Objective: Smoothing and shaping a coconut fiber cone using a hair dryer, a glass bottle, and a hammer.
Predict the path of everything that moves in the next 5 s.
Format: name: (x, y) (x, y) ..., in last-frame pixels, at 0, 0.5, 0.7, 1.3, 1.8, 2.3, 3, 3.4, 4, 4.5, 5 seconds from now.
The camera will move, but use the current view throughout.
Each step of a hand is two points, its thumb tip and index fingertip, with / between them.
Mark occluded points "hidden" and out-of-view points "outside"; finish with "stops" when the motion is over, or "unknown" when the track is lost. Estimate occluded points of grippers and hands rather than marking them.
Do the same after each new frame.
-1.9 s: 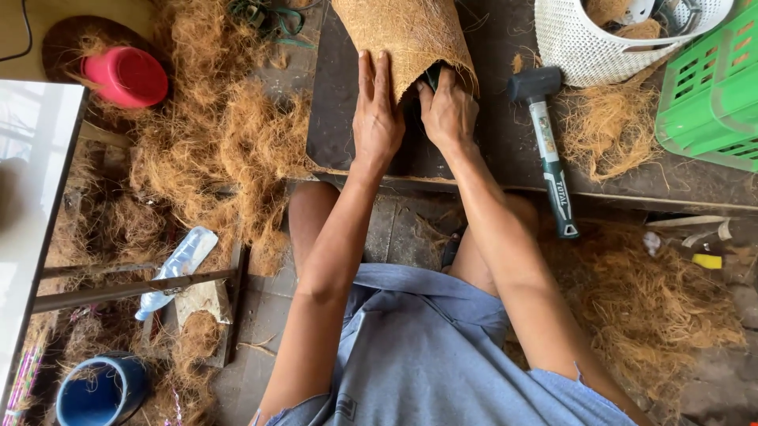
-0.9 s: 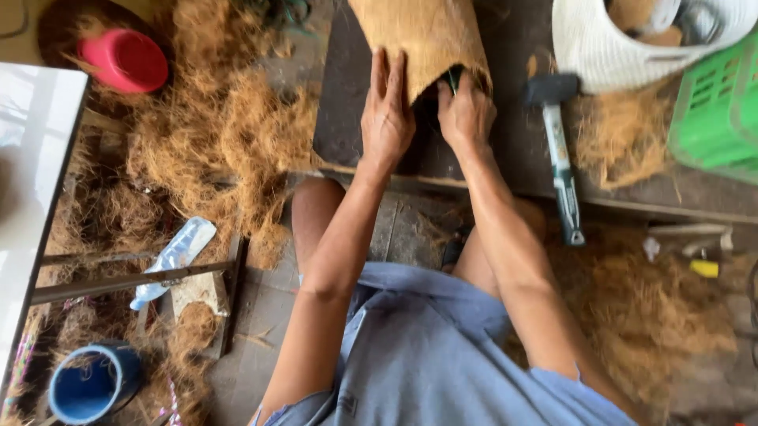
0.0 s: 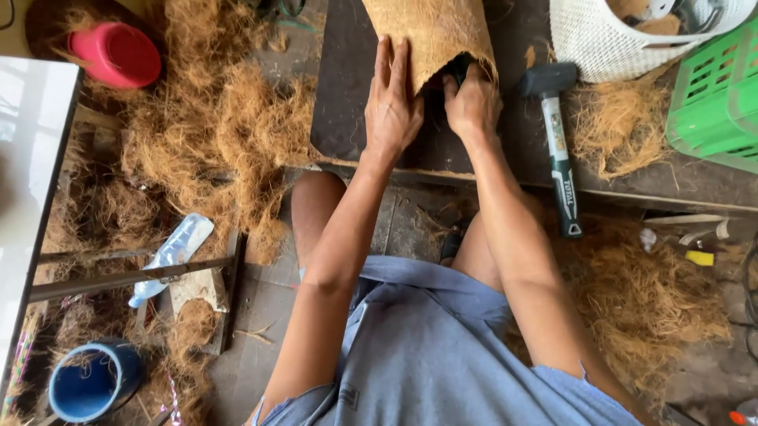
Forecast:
coconut fiber cone: (431, 31) (445, 40) (452, 40) (446, 41) (446, 43) (437, 55) (435, 52) (442, 58) (430, 62) (434, 70) (410, 67)
dark green glass bottle: (457, 69) (460, 69) (459, 68) (450, 83) (454, 78) (463, 76) hidden hidden hidden hidden (415, 83)
left hand: (415, 96)/(402, 40) (423, 81)/(412, 36) (425, 74)/(443, 28) (431, 76)/(441, 34) (441, 78)/(441, 34) (421, 106)/(401, 54) (419, 87)/(412, 30) (414, 83)/(418, 33) (392, 93)/(380, 46) (430, 89)/(406, 47) (405, 95)/(381, 58)
right hand: (448, 76)/(467, 77) (450, 77)/(469, 78) (451, 79)/(467, 78) (439, 82)/(457, 80) (445, 81)/(465, 69) (451, 88)/(462, 86) (424, 85)/(437, 90) (432, 87)/(441, 87) (457, 67)/(447, 59) (439, 86)/(445, 84) (421, 98)/(425, 88)

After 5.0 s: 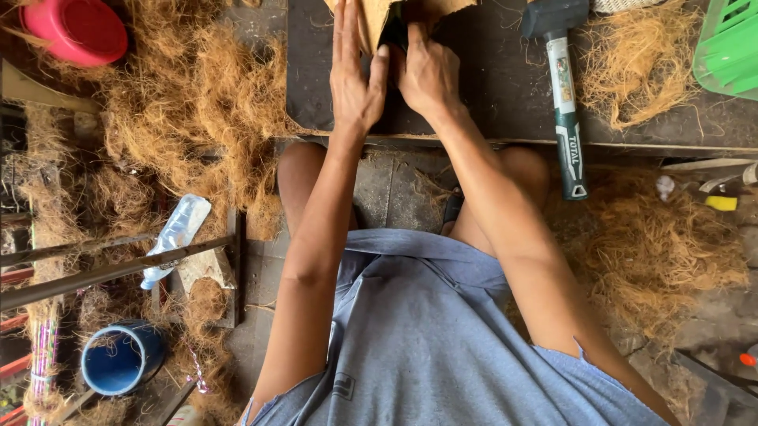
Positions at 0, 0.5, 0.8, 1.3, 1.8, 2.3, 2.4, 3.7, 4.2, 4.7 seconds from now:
coconut fiber cone: (385, 11) (388, 1) (385, 2) outside (381, 1) (379, 16) (394, 5) (400, 5) outside (401, 8)
dark green glass bottle: (397, 30) (385, 34) (382, 33) (384, 31) (409, 14) (425, 14) (404, 14) (423, 13) stops
left hand: (383, 47)/(350, 2) (368, 51)/(343, 8) (366, 52)/(339, 10) (362, 51)/(339, 10) (360, 32)/outside outside (363, 16)/outside (381, 43)/outside stops
right hand: (405, 47)/(409, 35) (385, 42)/(393, 24) (389, 43)/(391, 36) (375, 37)/(392, 27) (406, 27)/(428, 42) (420, 16)/(432, 3) (399, 28)/(414, 16) (411, 20)/outside (413, 22)/outside (421, 32)/(442, 15)

